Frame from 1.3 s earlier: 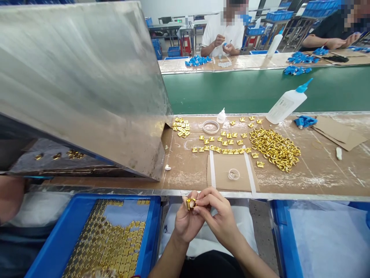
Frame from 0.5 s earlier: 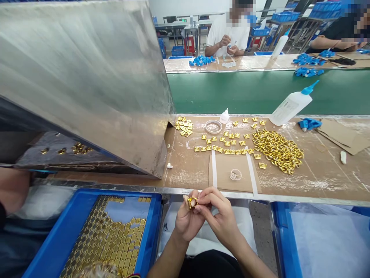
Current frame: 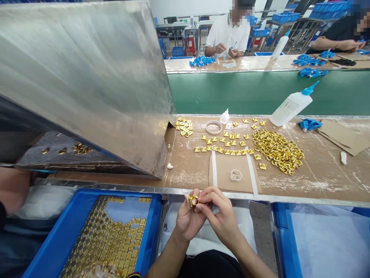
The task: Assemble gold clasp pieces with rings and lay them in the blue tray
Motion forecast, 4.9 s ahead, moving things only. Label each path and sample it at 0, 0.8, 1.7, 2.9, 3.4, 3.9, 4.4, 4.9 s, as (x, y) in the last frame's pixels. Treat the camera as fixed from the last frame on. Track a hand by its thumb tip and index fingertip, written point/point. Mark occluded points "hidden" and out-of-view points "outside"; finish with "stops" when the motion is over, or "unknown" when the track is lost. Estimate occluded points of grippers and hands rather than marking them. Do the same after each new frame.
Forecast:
gold ring with square clasp piece: (193, 201) (192, 201) (198, 203) (206, 211) (203, 213) (205, 225) (198, 215) (196, 214)
left hand: (188, 193)/(192, 204) (188, 192)/(191, 203) (192, 201)/(194, 207) (210, 221)/(207, 212) (202, 213)/(206, 219) (210, 227)/(209, 228) (199, 227)/(200, 205) (177, 215)/(194, 188)
right hand: (197, 202)/(198, 207) (196, 202)/(196, 206) (207, 204)/(205, 204) (207, 218)/(203, 204) (207, 219)/(203, 206) (210, 226)/(203, 220) (203, 222)/(199, 218) (199, 222)/(200, 230)

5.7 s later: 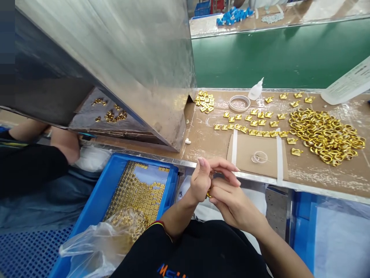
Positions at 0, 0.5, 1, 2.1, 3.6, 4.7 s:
gold ring with square clasp piece: (209, 194) (206, 193) (204, 190) (200, 187) (206, 194) (211, 187)
left hand: (198, 154)/(237, 173) (197, 153)/(231, 178) (198, 151)/(228, 177) (201, 148)/(219, 176) (195, 152)/(219, 175) (208, 198)/(213, 183)
right hand: (211, 195)/(211, 209) (209, 191)/(213, 206) (205, 189)/(210, 202) (201, 186)/(207, 198) (208, 198)/(210, 210) (211, 192)/(211, 195)

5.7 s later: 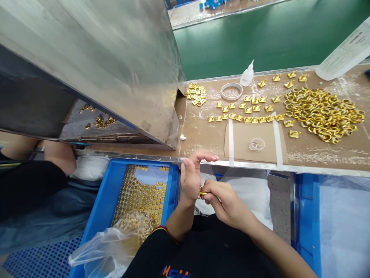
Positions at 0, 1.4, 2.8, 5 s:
gold ring with square clasp piece: (202, 193) (200, 180) (208, 167) hidden
left hand: (182, 156)/(216, 164) (179, 148)/(205, 167) (204, 172)/(210, 159) (132, 174)/(151, 173)
right hand: (206, 197)/(205, 205) (198, 176)/(200, 190) (213, 168)/(211, 171) (206, 96)/(209, 98)

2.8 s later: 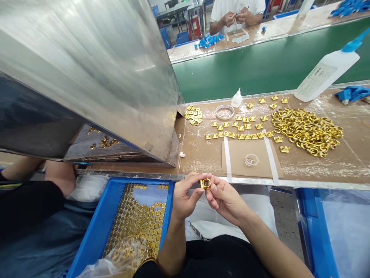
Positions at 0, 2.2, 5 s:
left hand: (202, 189)/(207, 175) (132, 192)/(150, 192) (151, 208)/(153, 203)
right hand: (210, 184)/(209, 187) (202, 116)/(205, 117) unknown

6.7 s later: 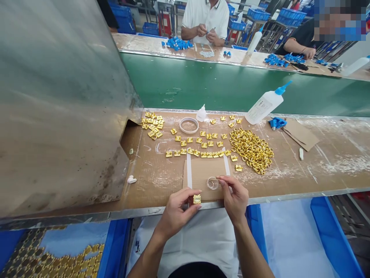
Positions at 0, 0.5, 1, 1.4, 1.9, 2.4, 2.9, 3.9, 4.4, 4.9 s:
thin wooden glue stick: (216, 180) (221, 183) (221, 183) (219, 198) (204, 199) (202, 198) (203, 199) stops
right hand: (222, 180)/(218, 180) (229, 182)/(226, 183) (230, 182)/(227, 183) (226, 196)/(226, 196) (209, 199)/(209, 198) (206, 198)/(205, 198) (207, 199)/(206, 200) (207, 200)/(207, 203) (208, 201)/(208, 204) (214, 201)/(213, 203)

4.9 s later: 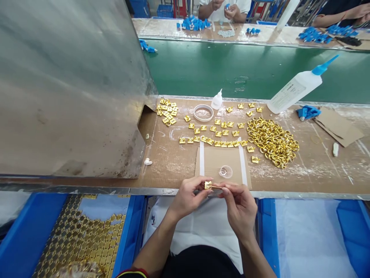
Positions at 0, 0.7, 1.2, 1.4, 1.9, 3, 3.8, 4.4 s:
thin wooden glue stick: (217, 187) (229, 170) (232, 171) (232, 170) (234, 172) (217, 185) stops
right hand: (227, 188)/(226, 191) (232, 168)/(224, 168) (238, 169)/(232, 170) (239, 168)/(232, 170) (240, 167)/(234, 169) (223, 182)/(218, 183) stops

